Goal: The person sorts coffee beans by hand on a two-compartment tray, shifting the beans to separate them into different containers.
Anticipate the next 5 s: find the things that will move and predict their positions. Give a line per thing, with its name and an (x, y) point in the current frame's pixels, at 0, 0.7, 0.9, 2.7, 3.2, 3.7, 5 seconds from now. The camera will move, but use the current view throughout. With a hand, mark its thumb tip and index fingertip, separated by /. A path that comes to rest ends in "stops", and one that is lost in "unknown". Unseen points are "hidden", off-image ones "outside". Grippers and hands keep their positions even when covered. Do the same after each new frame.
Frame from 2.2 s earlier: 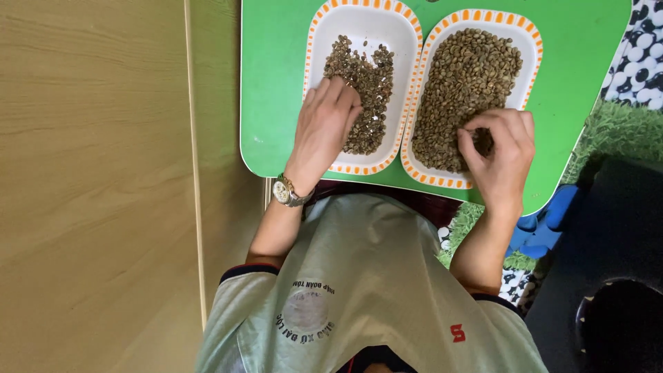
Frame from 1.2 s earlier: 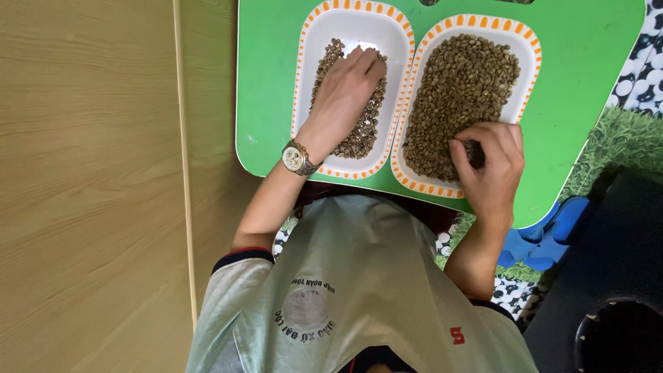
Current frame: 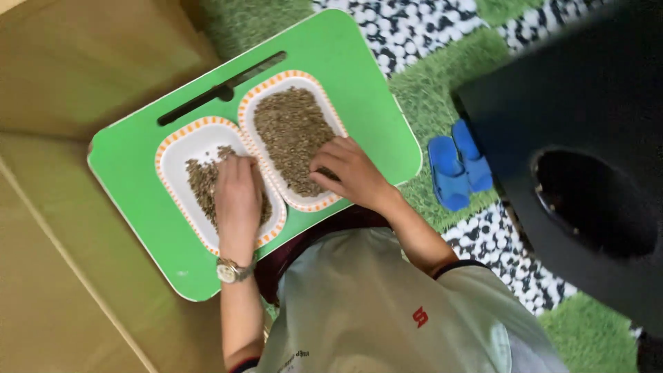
small pile of dark mixed coffee beans: (223, 192) (222, 195) (222, 195) (222, 195) (222, 195) (222, 195) (209, 202)
left hand: (256, 167)/(255, 166) (318, 161)/(318, 160) (318, 168)/(316, 169) unknown
right hand: (309, 173)/(313, 170) (329, 163)/(336, 160) (325, 166)/(332, 164) unknown

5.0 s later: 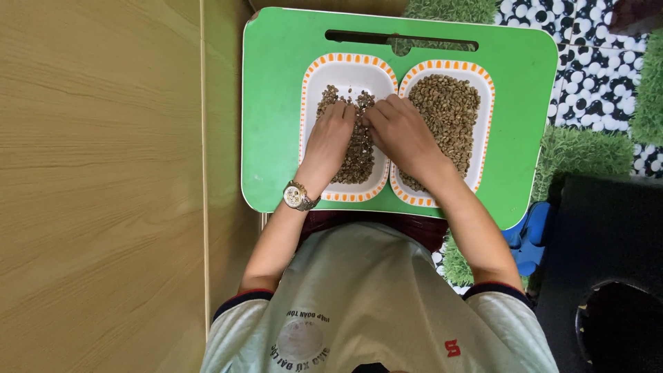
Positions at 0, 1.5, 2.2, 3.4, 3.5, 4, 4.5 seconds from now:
left hand: (333, 125)/(349, 115) (408, 161)/(413, 161) (345, 170)/(342, 162) (346, 160)/(344, 155) stops
right hand: (371, 123)/(372, 122) (421, 164)/(424, 160) (359, 168)/(357, 154) (352, 159)/(350, 151) (352, 158)/(350, 151) stops

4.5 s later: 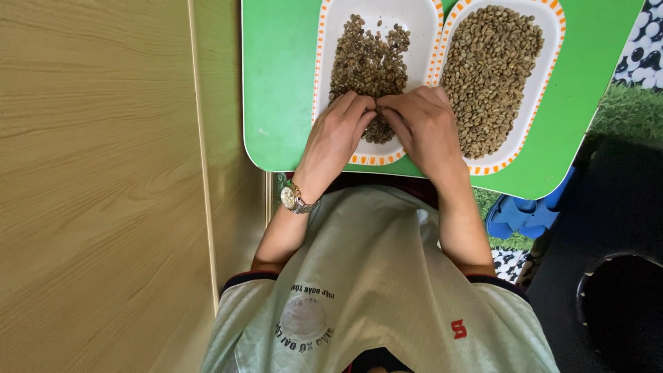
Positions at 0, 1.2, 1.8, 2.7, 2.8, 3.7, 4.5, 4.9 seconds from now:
small pile of dark mixed coffee beans: (368, 76) (352, 86) (366, 88) (389, 80) (388, 77) (383, 75) (347, 83) (338, 86)
left hand: (374, 110)/(375, 107) (446, 142)/(459, 123) (352, 82)/(354, 67) (377, 87)/(392, 82) (397, 100)/(406, 98) (416, 124)/(432, 119) (329, 66)/(336, 33) (307, 55)/(310, 45)
right hand: (384, 107)/(380, 101) (490, 117)/(492, 108) (482, 121)/(492, 110) (455, 119)/(460, 109) (435, 117)/(442, 107) (445, 124)/(454, 119) (461, 128)/(466, 122) (447, 130)/(451, 124)

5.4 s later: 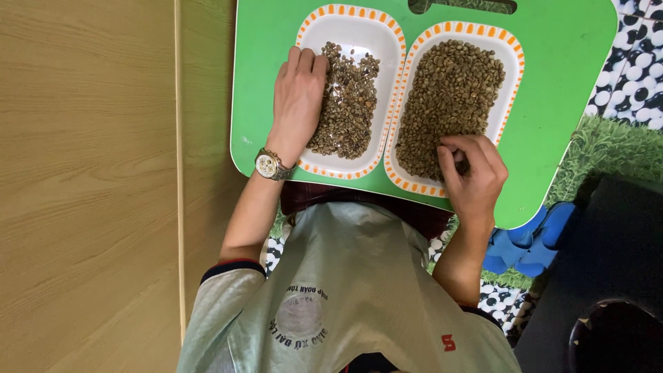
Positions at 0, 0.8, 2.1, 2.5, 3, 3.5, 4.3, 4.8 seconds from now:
small pile of dark mixed coffee beans: (344, 104) (405, 63) (405, 63) (405, 63) (405, 63) (405, 63) (367, 74) (361, 77)
left hand: (318, 77)/(321, 67) (406, 155)/(411, 156) (393, 168)/(392, 165) (395, 165)/(389, 146) (421, 174)/(419, 161) (365, 136)/(354, 115) (364, 108)/(361, 84) (358, 102)/(359, 86)
right hand: (444, 149)/(447, 142) (403, 156)/(409, 153) (470, 95)/(473, 94) (425, 167)/(415, 157) (449, 182)/(444, 172) (469, 142)/(473, 141) (385, 116)/(390, 86) (379, 99)/(377, 89)

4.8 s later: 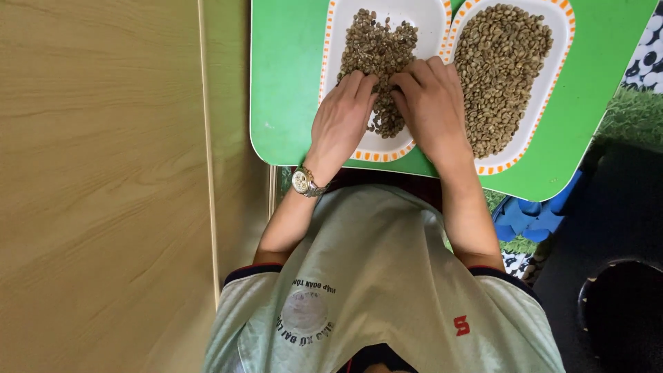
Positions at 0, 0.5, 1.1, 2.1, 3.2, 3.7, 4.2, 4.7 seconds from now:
left hand: (373, 96)/(373, 78) (363, 94)/(369, 75) (373, 86)/(369, 85) (376, 81)/(370, 84) (371, 90)/(367, 93) (424, 119)/(420, 117) (444, 122)/(436, 120) (359, 88)/(355, 86)
right hand: (395, 91)/(393, 80) (393, 87)/(392, 78) (391, 86)/(392, 79) (450, 103)/(452, 93) (463, 113)/(464, 115) (489, 118)/(490, 115) (461, 112)/(468, 108) (460, 113)/(468, 113)

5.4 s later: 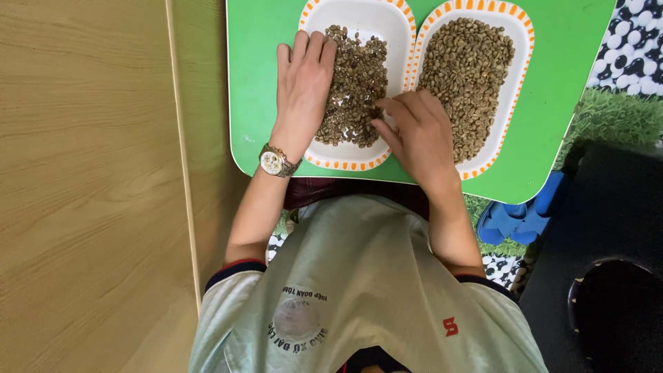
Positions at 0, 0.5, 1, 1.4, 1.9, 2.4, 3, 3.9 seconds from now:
small pile of dark mixed coffee beans: (351, 88) (352, 77) (351, 74) (353, 75) (352, 75) (343, 74) (343, 74) (350, 87)
left hand: (328, 63)/(330, 43) (332, 47)/(331, 37) (329, 46)/(331, 34) (329, 47)/(330, 37) (329, 50)/(331, 37) (384, 114)/(390, 114) (417, 121)/(420, 123) (316, 58)/(334, 31)
right hand: (375, 123)/(378, 104) (379, 125)/(385, 109) (384, 124)/(390, 107) (383, 123)/(388, 108) (383, 123)/(388, 110) (386, 120)/(391, 118) (438, 124)/(439, 118) (428, 134)/(444, 110)

